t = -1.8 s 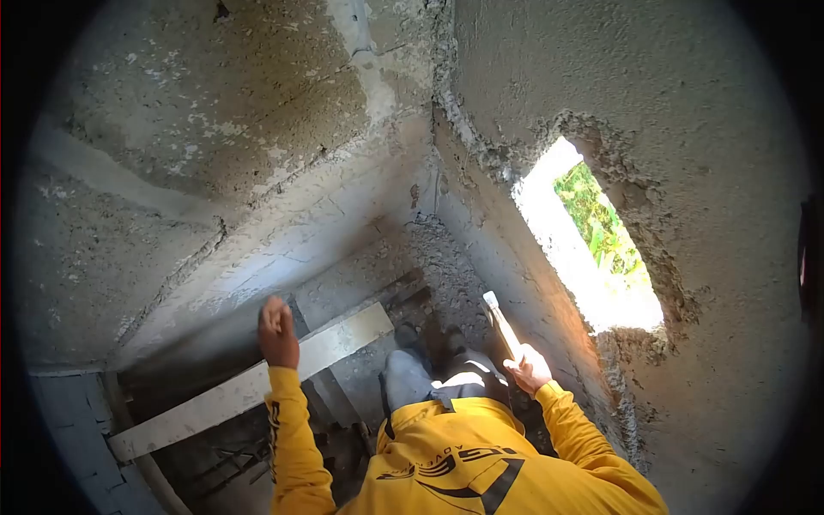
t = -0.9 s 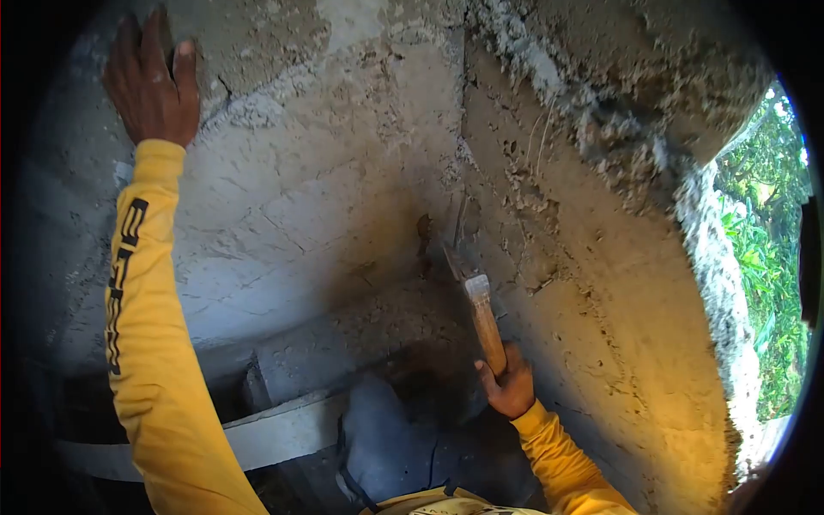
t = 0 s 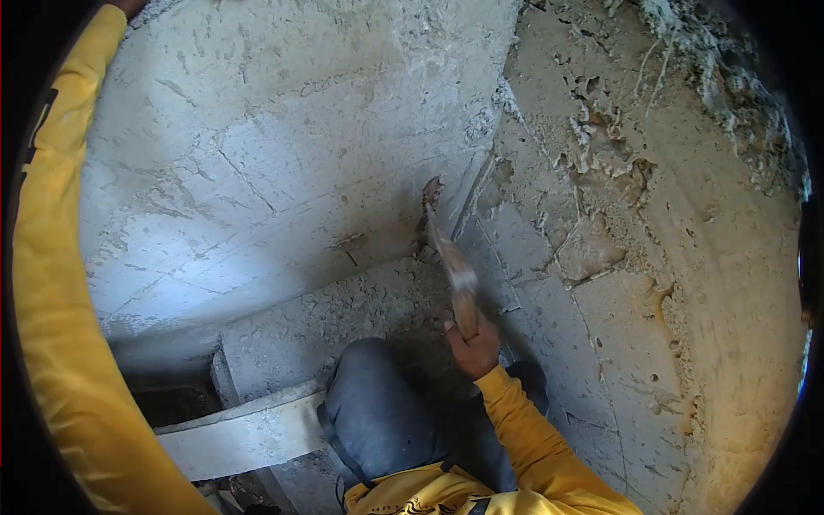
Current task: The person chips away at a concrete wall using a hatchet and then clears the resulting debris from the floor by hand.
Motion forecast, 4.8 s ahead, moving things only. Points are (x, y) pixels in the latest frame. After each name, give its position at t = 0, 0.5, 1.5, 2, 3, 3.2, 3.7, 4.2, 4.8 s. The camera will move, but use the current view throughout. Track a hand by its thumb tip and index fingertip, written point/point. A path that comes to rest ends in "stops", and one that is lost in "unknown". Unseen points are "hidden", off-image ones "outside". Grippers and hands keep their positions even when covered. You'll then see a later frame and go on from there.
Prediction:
hatchet with wooden handle: (462, 286) (435, 266) (437, 274) (443, 275) (455, 273) (458, 283) (485, 315) (449, 267) (454, 274)
right hand: (449, 324)/(456, 320) (436, 306)/(444, 306) (438, 302)/(448, 299) (441, 300)/(450, 293) (445, 304)/(454, 297) (444, 295)/(450, 288) (451, 302)/(456, 292) (441, 300)/(450, 296) (445, 311)/(452, 303)

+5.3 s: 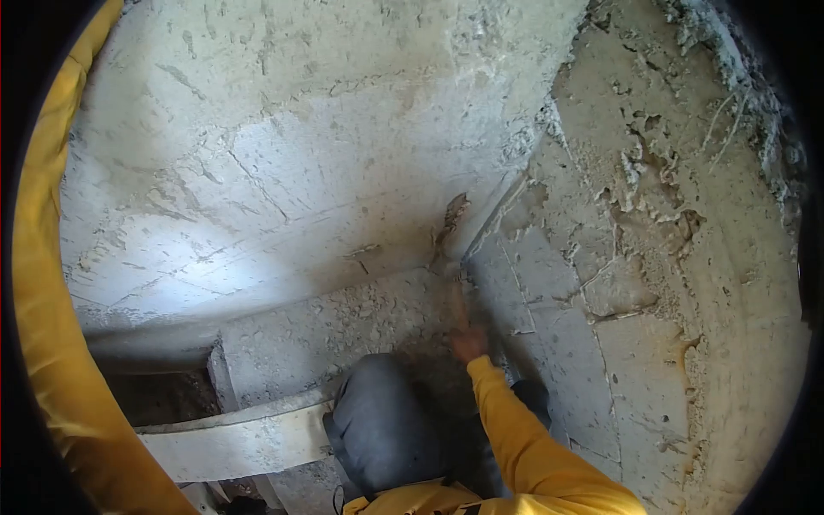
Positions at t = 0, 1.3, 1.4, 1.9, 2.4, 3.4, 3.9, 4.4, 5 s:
hatchet with wooden handle: (456, 296) (463, 281) (466, 284) (456, 274) (453, 277) (549, 318) (473, 274) (455, 264) (455, 259)
right hand: (449, 331)/(457, 332) (456, 327)/(462, 324) (460, 333)/(468, 328) (450, 318)/(460, 315) (450, 314)/(461, 309) (489, 331)/(494, 334) (465, 324)/(473, 316) (452, 311)/(462, 304) (456, 311)/(466, 306)

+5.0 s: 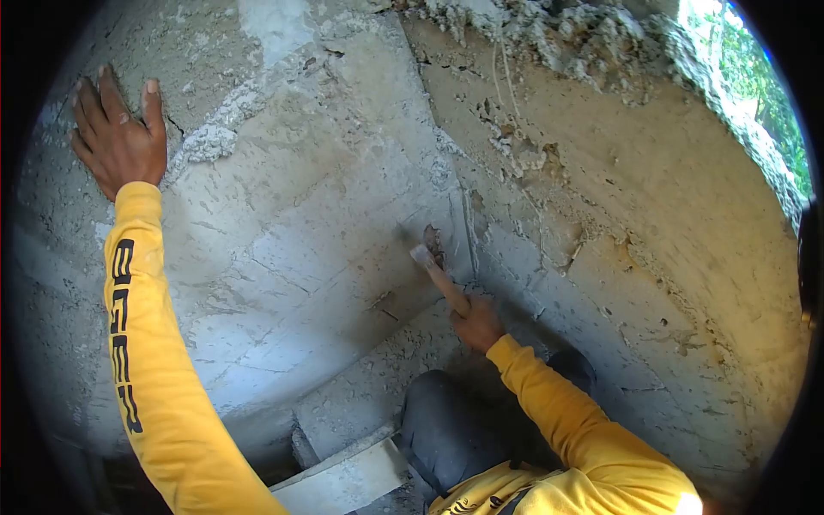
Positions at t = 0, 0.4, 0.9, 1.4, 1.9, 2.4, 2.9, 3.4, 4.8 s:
hatchet with wooden handle: (438, 276) (502, 282) (444, 264) (432, 262) (421, 244) (561, 296) (521, 233) (440, 227) (517, 235)
right hand: (454, 314)/(463, 308) (456, 310)/(466, 295) (454, 315)/(465, 302) (447, 304)/(456, 298) (437, 295)/(447, 288) (452, 274)/(461, 278) (437, 276)/(454, 282) (437, 287)/(446, 270) (427, 276)/(438, 262)

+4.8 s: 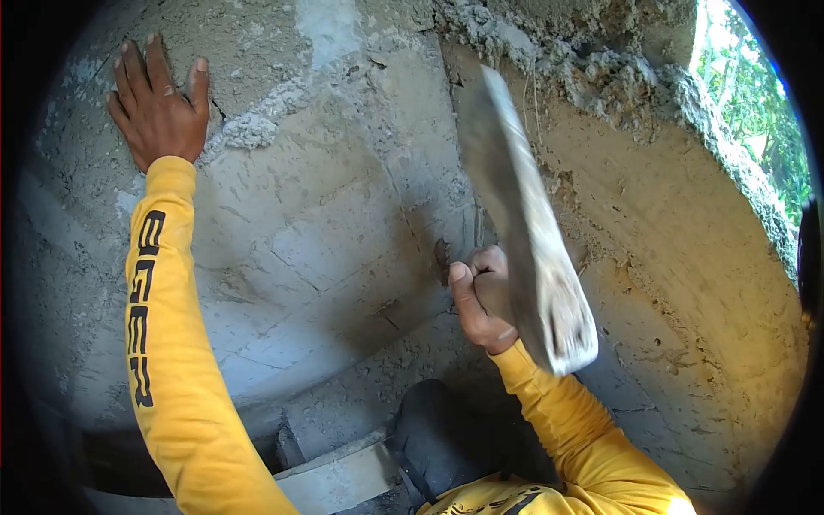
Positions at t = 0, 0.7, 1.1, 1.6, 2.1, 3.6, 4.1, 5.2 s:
hatchet with wooden handle: (530, 251) (469, 266) (442, 234) (435, 231) (435, 250) (455, 251) (441, 249) (441, 268)
right hand: (446, 281)/(456, 269) (431, 267)/(437, 258) (435, 277)/(442, 272) (442, 286)/(449, 284) (441, 296)/(448, 294) (450, 302)/(458, 303) stops

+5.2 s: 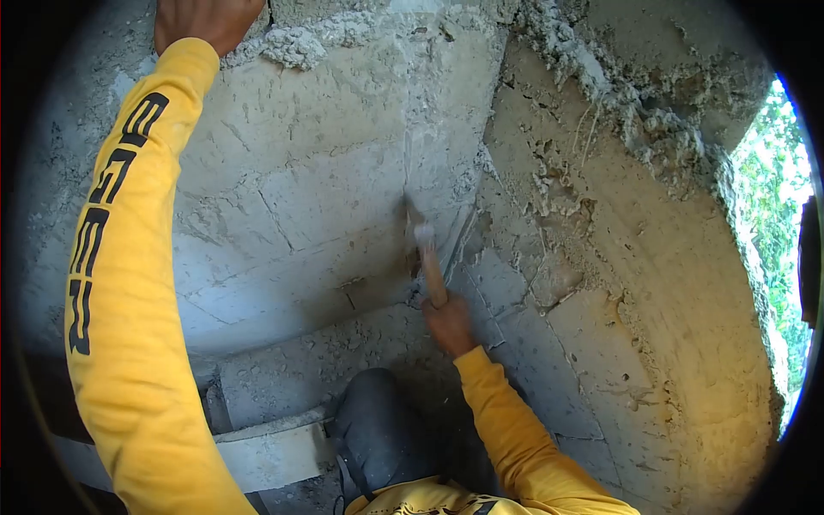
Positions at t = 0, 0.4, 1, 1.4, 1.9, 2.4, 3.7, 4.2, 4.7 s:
hatchet with wooden handle: (429, 257) (510, 266) (480, 267) (429, 268) (424, 268) (460, 287) (461, 275) (435, 286) hidden
right hand: (427, 299)/(435, 300) (453, 301)/(459, 309) (445, 304)/(453, 308) (428, 310)/(434, 309) (423, 312)/(430, 311) (447, 331)/(454, 330) (444, 316)/(452, 320) (430, 323)/(438, 324) unknown

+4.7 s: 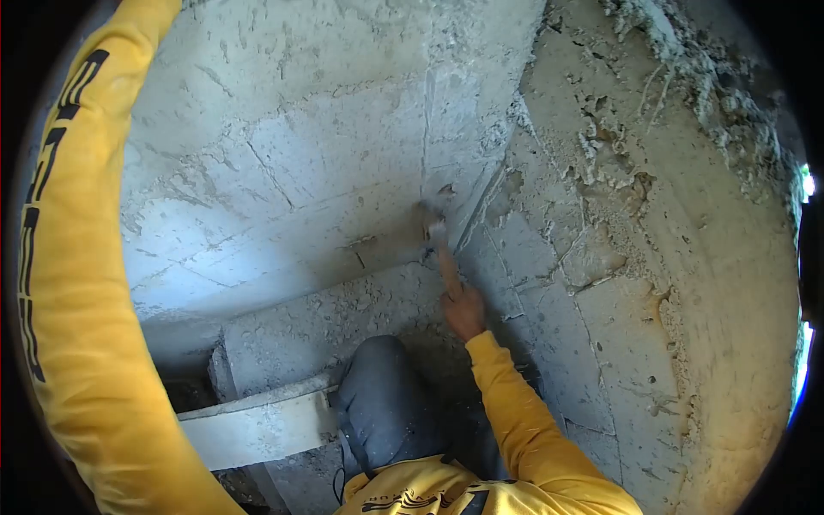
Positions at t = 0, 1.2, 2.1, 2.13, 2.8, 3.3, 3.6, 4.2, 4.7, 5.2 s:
hatchet with wooden handle: hidden (490, 287) (438, 267) (438, 265) (438, 270) (442, 278) (447, 278) (452, 284) (535, 285) (486, 263)

